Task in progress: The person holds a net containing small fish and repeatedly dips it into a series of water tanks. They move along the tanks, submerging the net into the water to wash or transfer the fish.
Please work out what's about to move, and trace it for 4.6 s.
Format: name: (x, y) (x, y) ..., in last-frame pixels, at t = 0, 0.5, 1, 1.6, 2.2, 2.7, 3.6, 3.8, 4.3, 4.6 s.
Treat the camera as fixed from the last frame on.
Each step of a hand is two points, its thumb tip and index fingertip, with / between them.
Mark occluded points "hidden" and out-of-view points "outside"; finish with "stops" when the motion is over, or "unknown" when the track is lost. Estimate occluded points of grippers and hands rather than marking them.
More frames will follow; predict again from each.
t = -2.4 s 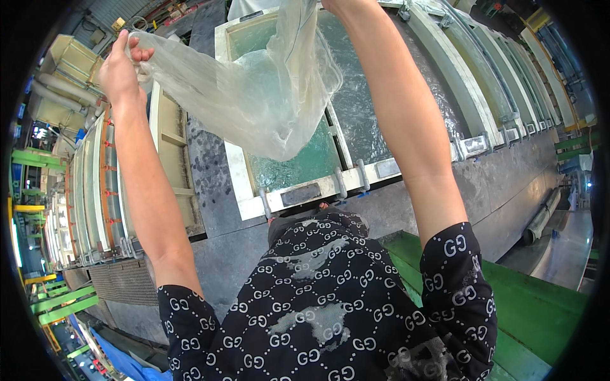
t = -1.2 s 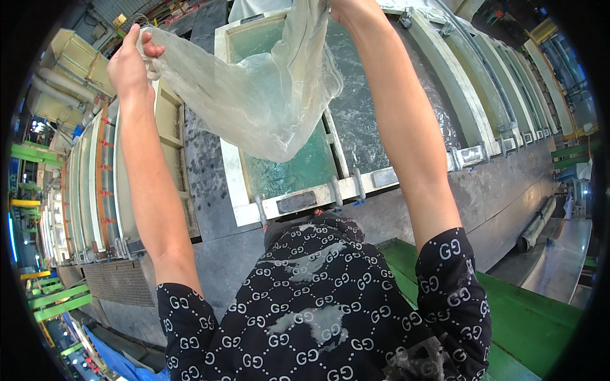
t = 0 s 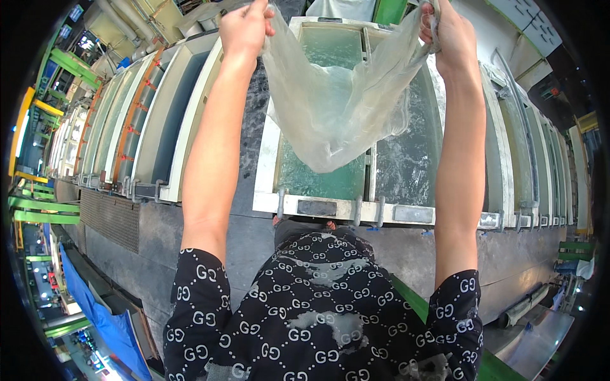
translucent white mesh net with small silvery contents: (332, 119) (344, 122) (339, 122) (357, 115) (334, 117) (322, 98) (344, 132) (349, 137) (338, 135) (330, 128)
left hand: outside/(269, 14) outside/(286, 10) outside/(270, 15) outside outside outside (200, 9)/(212, 15) outside (241, 11)/(253, 22) outside/(274, 1)
right hand: outside/(427, 11) (431, 13)/(421, 29) (431, 14)/(422, 29) outside/(434, 2) outside outside outside (410, 14)/(393, 25) outside/(416, 1) (451, 14)/(431, 12)

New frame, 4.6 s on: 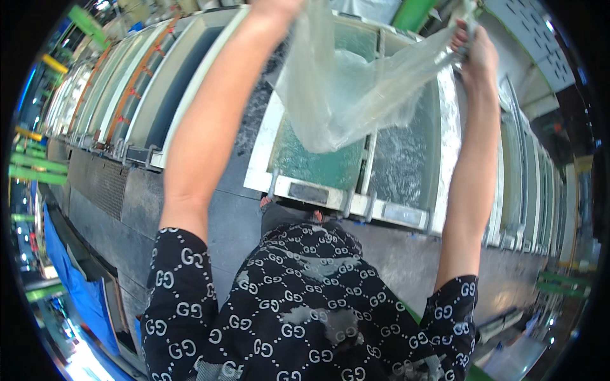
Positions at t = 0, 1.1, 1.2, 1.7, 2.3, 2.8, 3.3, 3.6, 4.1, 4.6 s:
translucent white mesh net with small silvery contents: (338, 103) (345, 115) (349, 110) (356, 96) (348, 97) (350, 95) (343, 98) (350, 108) (341, 107) (317, 122)
right hand: (468, 22)/(450, 17) (488, 33)/(470, 27) (507, 31)/(492, 24) (520, 13)/(508, 7) (486, 2)/(474, 0) outside outside (472, 22)/(457, 20) (451, 72)/(436, 75) (442, 93)/(429, 92)

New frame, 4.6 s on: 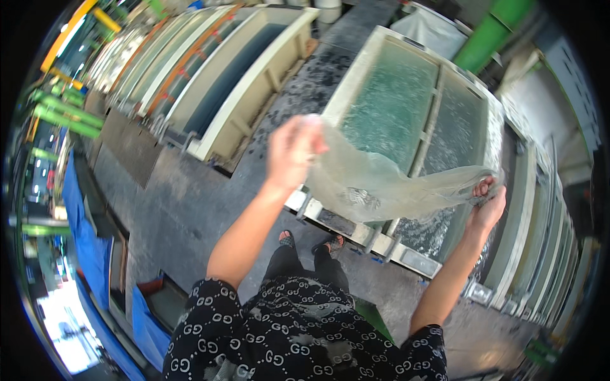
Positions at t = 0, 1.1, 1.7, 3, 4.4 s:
translucent white mesh net with small silvery contents: (372, 190) (143, 100) (125, 76) (166, 85) (174, 93)
left hand: (317, 120)/(322, 139) (89, 46)/(100, 40) (103, 57)/(109, 59) (152, 80)/(155, 81) (162, 93)/(164, 96)
right hand: (494, 182)/(483, 177) outside (149, 35)/(149, 41) (181, 81)/(182, 84) (181, 95)/(182, 99)

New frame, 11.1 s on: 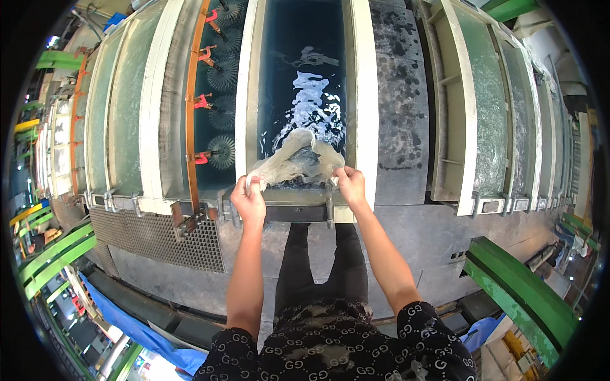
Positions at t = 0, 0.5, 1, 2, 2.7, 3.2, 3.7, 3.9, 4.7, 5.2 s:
left hand: (256, 178)/(260, 179) (268, 178)/(264, 181) (270, 183)/(268, 187) (263, 180)/(260, 183) (252, 185)/(256, 180) (236, 186)/(244, 185) (241, 187)/(246, 186) (239, 188)/(243, 184) (225, 188)/(232, 184) (230, 186)/(234, 181)
right hand: (337, 170)/(335, 177) (335, 177)/(331, 184) (335, 172)/(332, 180) (340, 169)/(336, 176) (355, 167)/(351, 173) (359, 171)/(353, 176) (358, 174)/(352, 179) (364, 172)/(357, 177) (375, 169)/(367, 171) (369, 166)/(362, 170)

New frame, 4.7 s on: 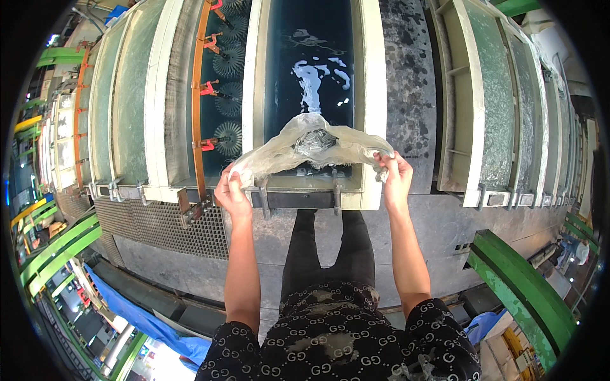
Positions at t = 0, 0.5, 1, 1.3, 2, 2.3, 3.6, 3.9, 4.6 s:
translucent white mesh net with small silvery contents: (313, 145) (310, 143) (308, 142) (307, 143) (299, 143) (302, 149) (309, 146) stops
left hand: (234, 172)/(241, 169) (239, 170)/(243, 166) (270, 165)/(268, 171) (268, 163)/(269, 161) (271, 165)/(270, 172) (261, 174)/(264, 167) (277, 164)/(278, 163) (268, 173)/(270, 166) (265, 169)/(268, 160)
right hand: (386, 156)/(378, 158) (379, 153)/(372, 157) (343, 151)/(347, 157) (348, 157)/(350, 162) (339, 160)/(346, 170) (345, 158)/(348, 164) (344, 157)/(345, 161) (344, 156)/(344, 160) (350, 150)/(348, 155)

